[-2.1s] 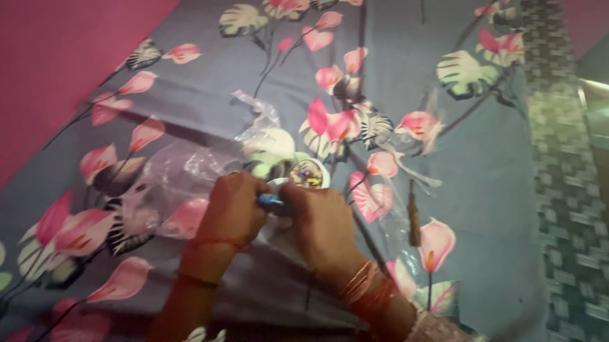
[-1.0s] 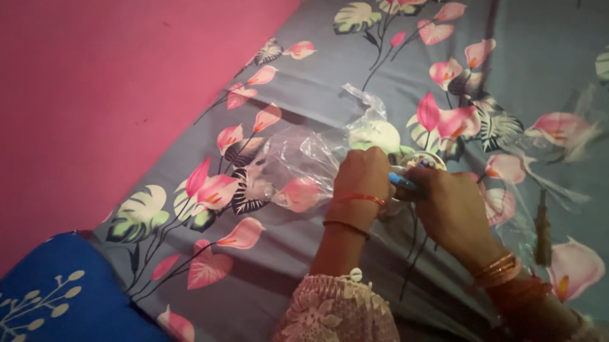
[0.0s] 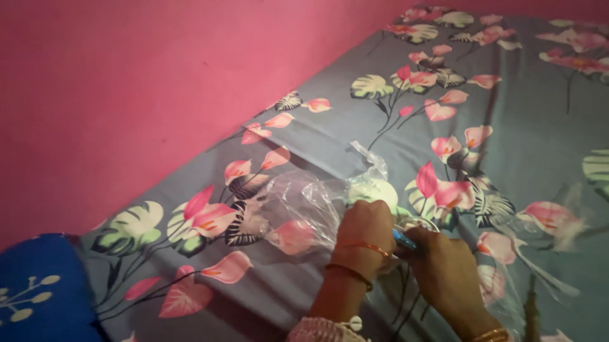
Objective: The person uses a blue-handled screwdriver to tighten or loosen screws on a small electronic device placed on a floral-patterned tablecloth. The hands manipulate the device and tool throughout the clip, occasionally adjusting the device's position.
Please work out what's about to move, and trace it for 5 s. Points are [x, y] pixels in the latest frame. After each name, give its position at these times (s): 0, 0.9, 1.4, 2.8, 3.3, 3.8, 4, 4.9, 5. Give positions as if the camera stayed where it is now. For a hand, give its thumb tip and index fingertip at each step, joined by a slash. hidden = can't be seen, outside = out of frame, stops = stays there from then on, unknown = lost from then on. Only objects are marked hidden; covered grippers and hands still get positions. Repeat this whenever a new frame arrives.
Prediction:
opened round white electronic device with wires: [417, 226] [410, 224] [411, 223] [412, 224] [411, 224] [404, 223] stops
left hand: [385, 228]/[383, 224] [379, 227]/[375, 222] [381, 230]/[377, 221] [384, 232]/[378, 230] [380, 235]/[380, 234] [383, 247]/[372, 233] [392, 251]/[373, 227] [385, 241]/[375, 224] [385, 240]/[377, 222]
right hand: [398, 250]/[405, 243] [400, 246]/[401, 238] [396, 243]/[402, 240] [401, 246]/[401, 236] [401, 246]/[398, 236] [395, 246]/[395, 232] stops

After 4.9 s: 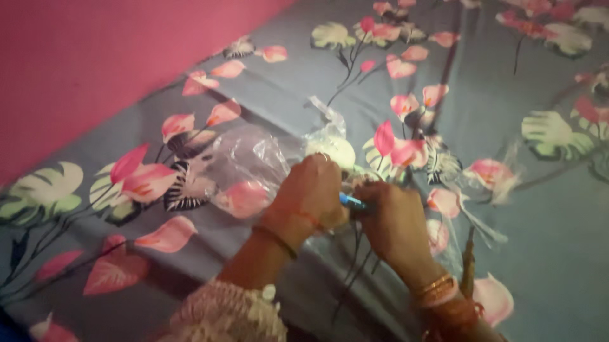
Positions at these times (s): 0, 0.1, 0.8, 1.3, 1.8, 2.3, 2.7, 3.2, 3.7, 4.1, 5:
left hand: [342, 206]/[332, 188] [341, 205]/[334, 186] [340, 191]/[326, 185] [343, 198]/[328, 190] [351, 199]/[335, 187] [348, 199]/[334, 189] [337, 187]/[332, 179] [341, 205]/[337, 190] [344, 192]/[344, 187] [354, 195]/[356, 193] [345, 199]/[343, 195]
right hand: [355, 209]/[351, 197] [357, 208]/[350, 195] [351, 200]/[354, 198] [351, 207]/[360, 206] [347, 210]/[360, 205] [350, 209]/[359, 204] [350, 208]/[356, 202] [343, 213]/[350, 202] [342, 214]/[351, 203] [346, 216]/[357, 204] [347, 218]/[355, 209]

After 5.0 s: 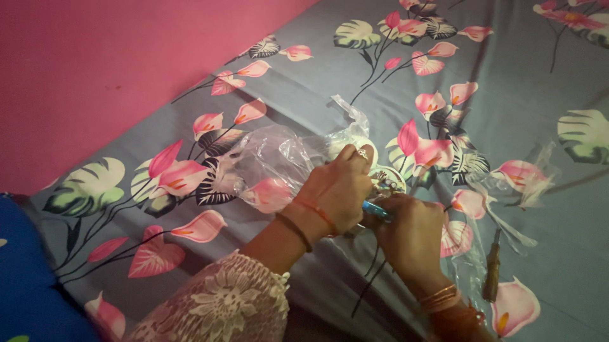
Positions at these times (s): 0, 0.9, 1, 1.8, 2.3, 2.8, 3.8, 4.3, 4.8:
blue lighter: [378, 211] [382, 208] [380, 208] [386, 211] [384, 202] [382, 200] [381, 207] [380, 211] [424, 213]
left hand: [361, 197]/[359, 194] [362, 206]/[356, 202] [363, 209]/[356, 201] [366, 207]/[359, 192] [372, 200]/[359, 188] [372, 198]/[364, 185] [356, 189]/[361, 178] [363, 212]/[360, 209] [367, 210]/[363, 209]
right hand: [363, 216]/[372, 208] [367, 214]/[375, 205] [367, 214]/[375, 203] [376, 213]/[387, 207] [375, 209]/[380, 193] [372, 205]/[383, 200] [366, 213]/[373, 203] [373, 219]/[372, 207] [401, 217]/[417, 211]

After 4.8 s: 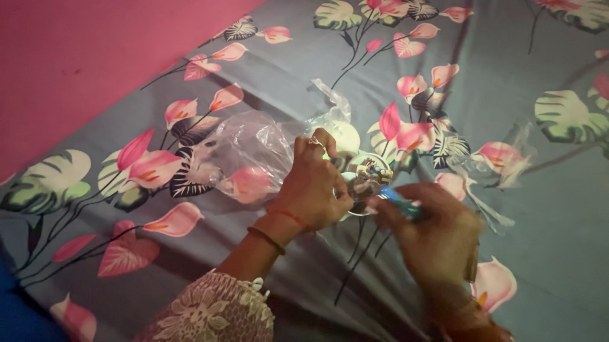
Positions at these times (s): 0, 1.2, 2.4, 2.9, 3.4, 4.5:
blue lighter: [402, 203] hidden [490, 230] stops
opened round white electronic device with wires: [365, 177] [374, 196] [356, 189] [360, 192] [354, 184] [357, 164]
clear plastic strip: hidden [483, 247] [358, 174] [361, 178] [355, 172] [351, 190]
left hand: [346, 201]/[342, 200] [349, 188]/[338, 193] [353, 190]/[341, 189] [354, 201]/[343, 198] [345, 193]/[339, 184] [347, 195]/[338, 182]
right hand: [379, 207]/[395, 200] [490, 244]/[484, 232] [362, 179]/[372, 174] [361, 198]/[372, 168] [351, 195]/[363, 162] [349, 196]/[350, 187]

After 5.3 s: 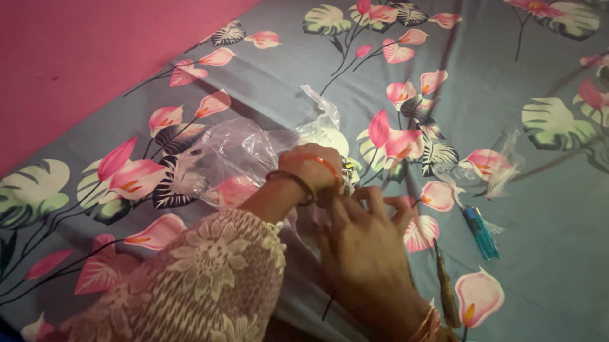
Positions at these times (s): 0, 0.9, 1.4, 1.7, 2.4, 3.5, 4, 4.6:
opened round white electronic device with wires: [348, 175] [377, 192] [369, 211] [360, 205] [361, 213] [336, 192] [357, 195] [360, 177]
clear plastic strip: [314, 223] [366, 233] [355, 184] [346, 182] [336, 189] [325, 214] [319, 215] hidden
left hand: [325, 202]/[324, 183] [364, 207]/[360, 201] [338, 204]/[335, 200] [338, 189]/[330, 191] [327, 191]/[321, 193] [327, 192]/[320, 183] [316, 193]/[315, 186] [326, 197]/[343, 189]
right hand: [319, 232]/[326, 192] [387, 228]/[375, 214] [365, 188]/[350, 178] [347, 187]/[340, 181] [339, 198]/[301, 193] [351, 222]/[337, 208] [308, 240]/[308, 214] [341, 214]/[332, 209]

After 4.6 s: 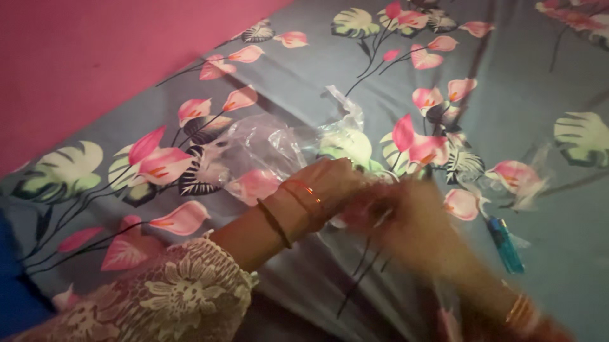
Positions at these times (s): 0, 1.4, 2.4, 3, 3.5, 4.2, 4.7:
opened round white electronic device with wires: [381, 181] [371, 212] [349, 179] [377, 184] [390, 208] [389, 232] [379, 249]
clear plastic strip: hidden [354, 157] [348, 182] [322, 224] [323, 247] [320, 265] [300, 287]
left hand: [343, 198]/[361, 191] [338, 186]/[353, 168] [336, 193]/[338, 177] [355, 193]/[350, 182] [361, 214]/[361, 205] [368, 220]/[368, 217] [370, 235]/[367, 235]
right hand: [357, 220]/[348, 213] [362, 163]/[360, 163] [345, 188]/[342, 183] [340, 235]/[334, 227] [334, 296]/[308, 278] [321, 193]/[297, 196] [324, 205]/[310, 209]

